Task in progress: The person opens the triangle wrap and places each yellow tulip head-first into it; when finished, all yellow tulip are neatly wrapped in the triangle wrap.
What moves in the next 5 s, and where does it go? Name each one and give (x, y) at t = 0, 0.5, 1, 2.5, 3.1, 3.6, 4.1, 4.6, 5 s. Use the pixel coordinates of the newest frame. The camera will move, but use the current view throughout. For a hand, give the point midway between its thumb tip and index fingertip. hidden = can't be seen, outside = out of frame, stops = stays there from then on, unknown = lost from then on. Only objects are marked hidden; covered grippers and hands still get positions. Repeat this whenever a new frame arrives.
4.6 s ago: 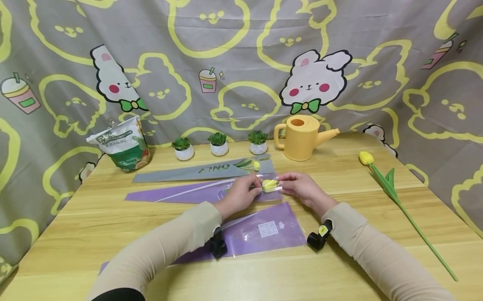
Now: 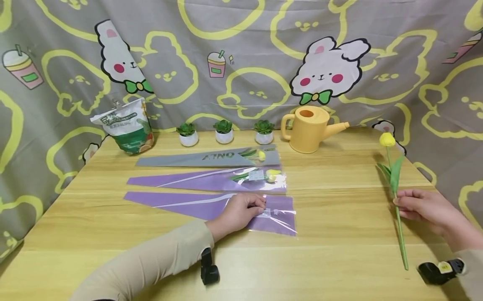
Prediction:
yellow tulip: hidden (389, 181) (384, 170) (365, 181) (335, 192) (316, 198) (312, 200) (311, 207) (310, 208)

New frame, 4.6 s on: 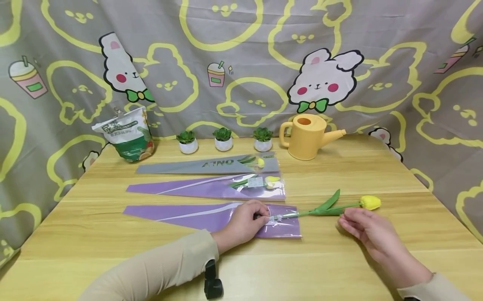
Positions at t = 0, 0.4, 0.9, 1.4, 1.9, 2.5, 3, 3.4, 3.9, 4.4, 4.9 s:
yellow tulip: (309, 212) (309, 213) (310, 213) (309, 213) (302, 210) (286, 213) (279, 216) (280, 218) (280, 219) (279, 219) (276, 217)
right hand: (346, 212) (352, 195) (336, 205) (337, 211) (333, 210) (313, 214) (301, 216) (310, 209) (344, 201) (343, 215) (335, 214)

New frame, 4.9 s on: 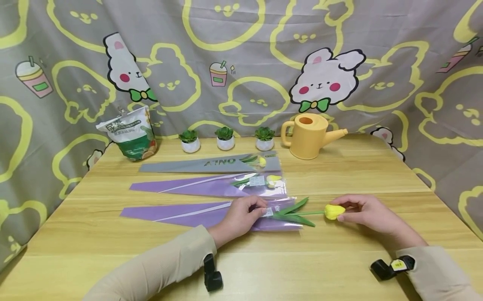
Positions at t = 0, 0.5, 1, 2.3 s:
yellow tulip: (277, 216) (271, 212) (265, 215) hidden
right hand: (336, 213) (326, 211) (311, 214) unknown

